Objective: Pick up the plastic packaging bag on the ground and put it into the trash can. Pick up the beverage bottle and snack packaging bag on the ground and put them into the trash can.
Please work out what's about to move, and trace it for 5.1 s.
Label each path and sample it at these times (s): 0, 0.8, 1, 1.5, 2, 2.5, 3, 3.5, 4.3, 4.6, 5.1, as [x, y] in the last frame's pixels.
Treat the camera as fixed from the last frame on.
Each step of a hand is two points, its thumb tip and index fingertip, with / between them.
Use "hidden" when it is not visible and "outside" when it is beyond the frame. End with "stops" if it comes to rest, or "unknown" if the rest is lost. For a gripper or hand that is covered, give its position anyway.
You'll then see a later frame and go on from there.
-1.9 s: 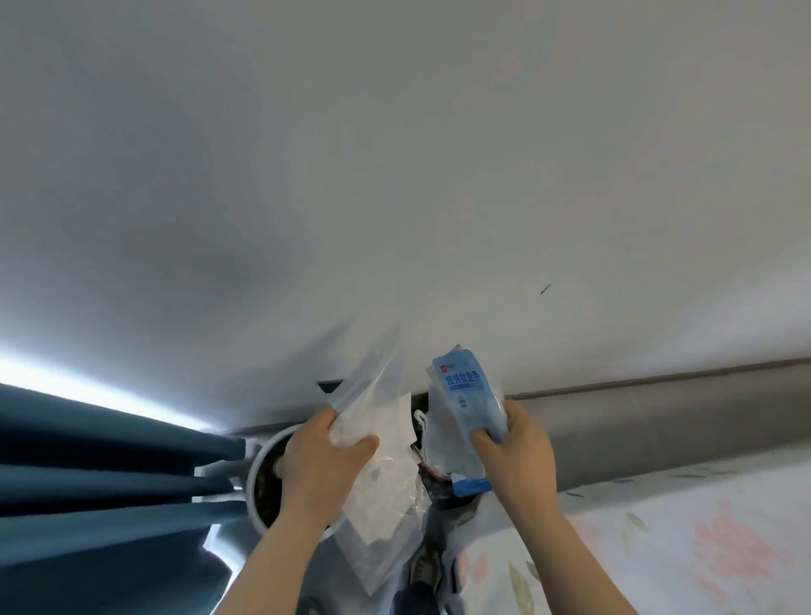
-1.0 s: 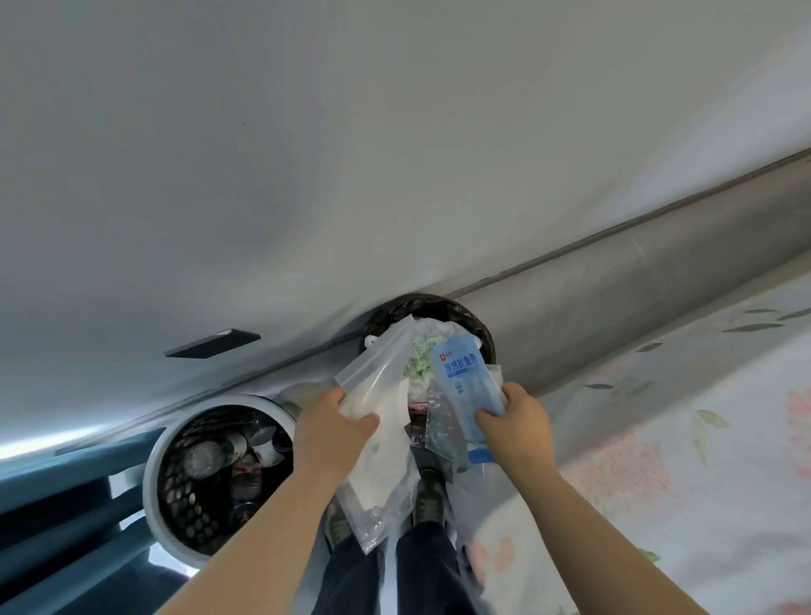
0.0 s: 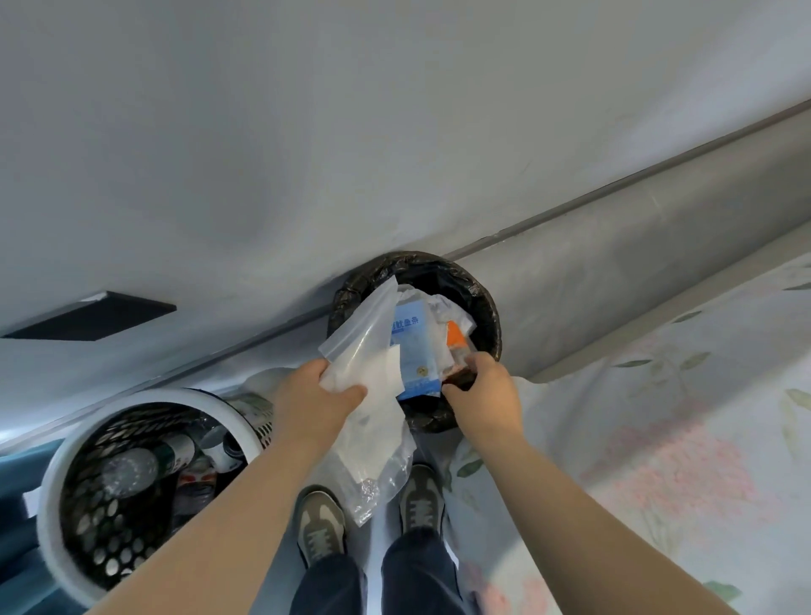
clear plastic bag with white insert: [373, 403] [431, 389] [443, 373] [418, 339] [407, 346] [423, 358] [423, 358] hidden hidden hidden hidden
left hand: [366, 381]/[350, 374] [422, 368]/[384, 361] [391, 376]/[357, 358] [373, 408]/[358, 370] [368, 404]/[356, 375] [379, 422]/[377, 385] unknown
right hand: [447, 382]/[465, 349] [455, 369]/[459, 370] [471, 360]/[475, 365] [438, 338]/[435, 330] [432, 369]/[444, 334] [504, 406]/[498, 368] unknown

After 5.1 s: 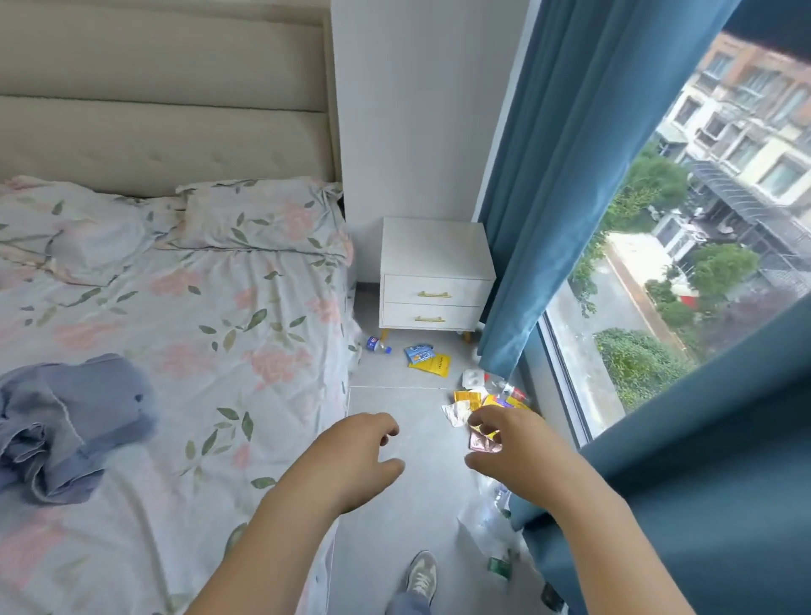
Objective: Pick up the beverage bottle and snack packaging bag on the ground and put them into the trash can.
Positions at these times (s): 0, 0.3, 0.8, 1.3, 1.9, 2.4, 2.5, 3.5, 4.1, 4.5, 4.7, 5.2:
small plastic bottle with blue cap: [374, 344] [374, 344] [374, 344] [374, 344] [374, 344] [374, 344] [374, 344] [374, 344] [372, 344] [367, 360] [385, 365] [385, 376]
blue and yellow snack bags: [426, 359] [426, 359] [426, 359] [426, 359] [426, 359] [426, 359] [426, 359] [426, 359] [426, 359] [425, 366] [427, 378] [431, 385]
left hand: [404, 450]/[403, 420] [462, 367]/[458, 351] [478, 297]/[474, 289] [451, 237]/[450, 235] [420, 266]/[416, 264] [398, 323]/[395, 322] [395, 333]/[392, 330] [379, 358]/[384, 347] [374, 349]/[380, 343] [380, 362]/[381, 358] [396, 363]/[395, 358] [396, 370]/[389, 373]
right hand: [468, 455]/[464, 419] [516, 372]/[513, 348] [525, 304]/[521, 289] [483, 247]/[482, 241] [458, 274]/[454, 273] [432, 326]/[429, 325] [427, 336]/[425, 333] [423, 358]/[419, 352] [425, 367]/[418, 359] [426, 370]/[418, 362] stops

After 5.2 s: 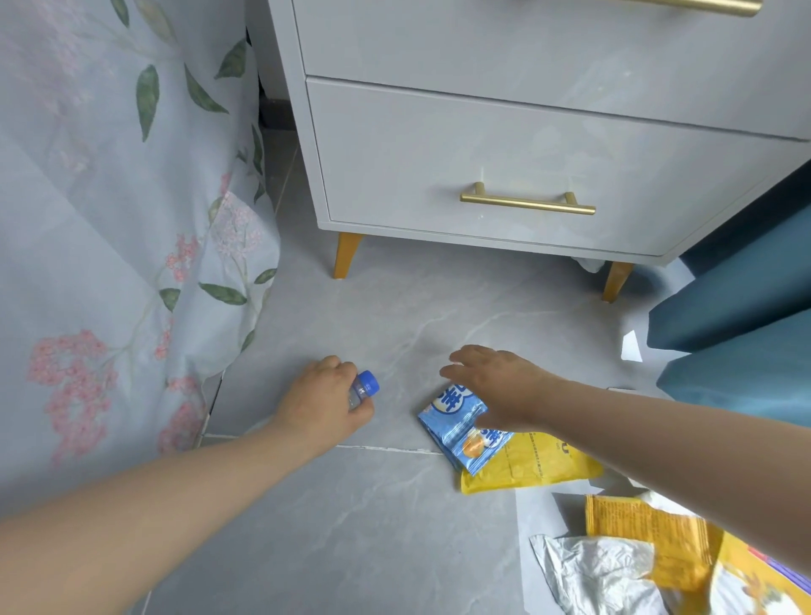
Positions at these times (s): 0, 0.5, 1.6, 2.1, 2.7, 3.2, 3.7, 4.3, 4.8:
small plastic bottle with blue cap: [332, 401] [334, 400] [336, 403] [336, 405] [337, 392] [404, 197] hidden hidden hidden
blue and yellow snack bags: [488, 441] [497, 449] [513, 376] [489, 375] [492, 369] [622, 269] hidden hidden hidden
left hand: [368, 395]/[346, 394] [364, 398]/[344, 393] [364, 399]/[346, 391] [365, 400]/[346, 393] [370, 388]/[345, 392] [458, 183]/[434, 185] unknown
right hand: [471, 412]/[437, 364] [473, 411]/[459, 374] [506, 332]/[513, 311] [498, 380]/[495, 359] [514, 366]/[513, 369] [698, 218]/[742, 235] unknown

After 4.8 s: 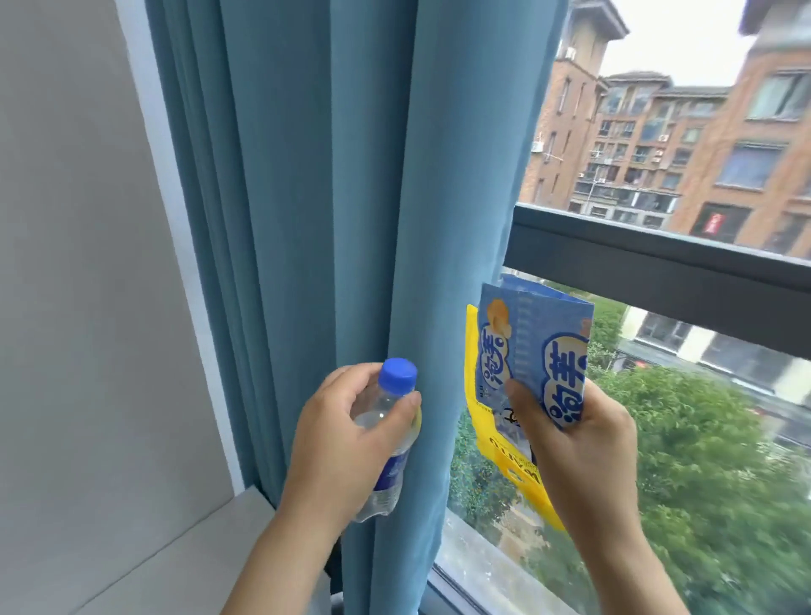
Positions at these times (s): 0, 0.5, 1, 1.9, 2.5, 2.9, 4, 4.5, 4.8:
small plastic bottle with blue cap: [384, 441] [544, 487] outside hidden hidden hidden hidden hidden hidden
blue and yellow snack bags: [527, 387] [789, 608] hidden hidden hidden hidden hidden hidden hidden
left hand: [416, 398]/[410, 383] [575, 462]/[568, 432] unknown
right hand: [512, 383]/[542, 426] [733, 574]/[727, 607] unknown

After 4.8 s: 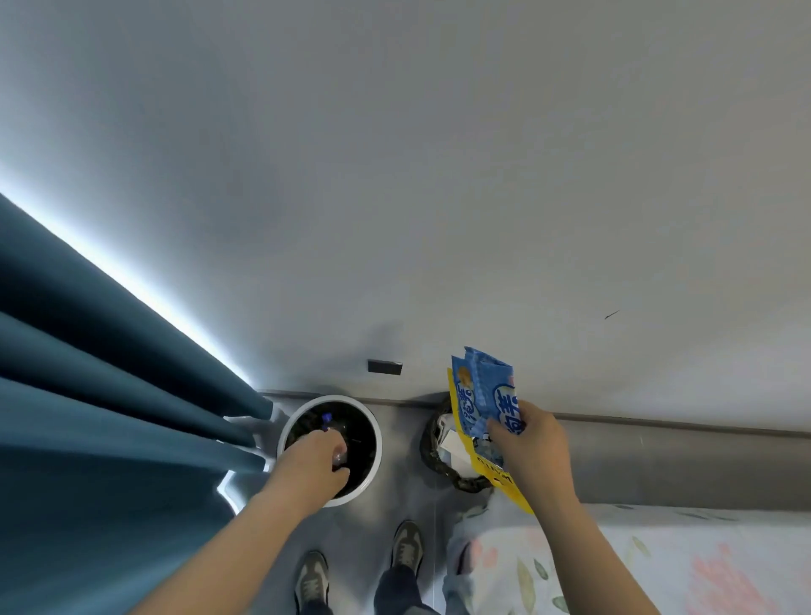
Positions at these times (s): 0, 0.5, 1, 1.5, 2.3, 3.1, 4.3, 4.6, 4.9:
blue and yellow snack bags: [484, 417] [518, 424] [460, 446] [460, 446] [439, 450] [440, 452] [452, 447] stops
left hand: [347, 460]/[343, 450] [409, 461]/[407, 446] [442, 450]/[436, 442] [417, 457]/[412, 447] [379, 470]/[380, 463] [387, 466]/[387, 460] [401, 450]/[401, 445] [393, 458]/[393, 452] [396, 460]/[395, 454]
right hand: [495, 424]/[491, 422] [529, 432]/[533, 439] [513, 444]/[517, 435] [486, 458]/[484, 448] [419, 490]/[428, 445] [423, 493]/[434, 445] [462, 453]/[469, 447] [429, 477]/[444, 454] [440, 471]/[452, 454]

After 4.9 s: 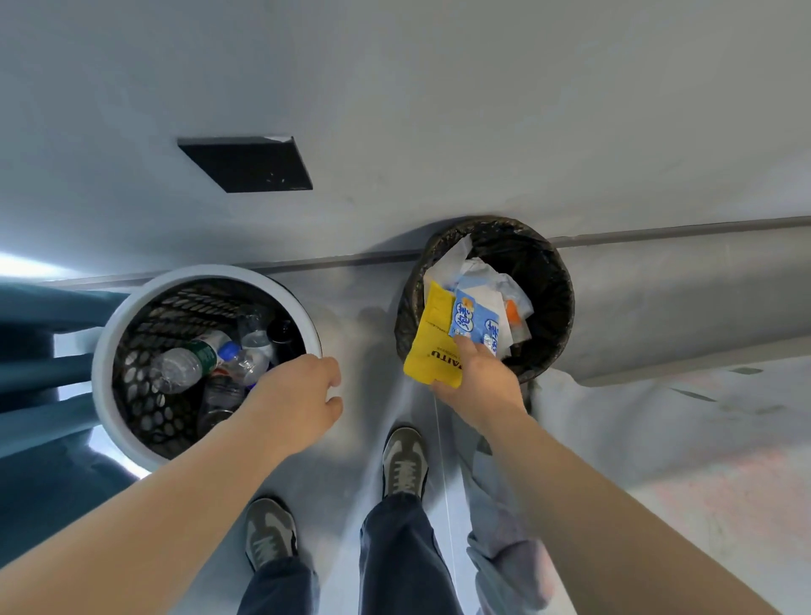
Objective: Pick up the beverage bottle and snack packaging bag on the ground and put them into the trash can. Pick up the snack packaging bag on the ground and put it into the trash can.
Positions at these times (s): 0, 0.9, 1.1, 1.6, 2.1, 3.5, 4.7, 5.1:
blue and yellow snack bags: [452, 332] [492, 321] [492, 311] [490, 312] [490, 312] hidden hidden hidden
left hand: [340, 387]/[339, 370] [390, 365]/[388, 350] [389, 365]/[386, 349] [421, 347]/[423, 326] [358, 365]/[356, 349] unknown
right hand: [439, 378]/[458, 340] [511, 354]/[517, 364] [486, 341]/[502, 324] [462, 395]/[450, 395] [472, 406]/[469, 394] unknown

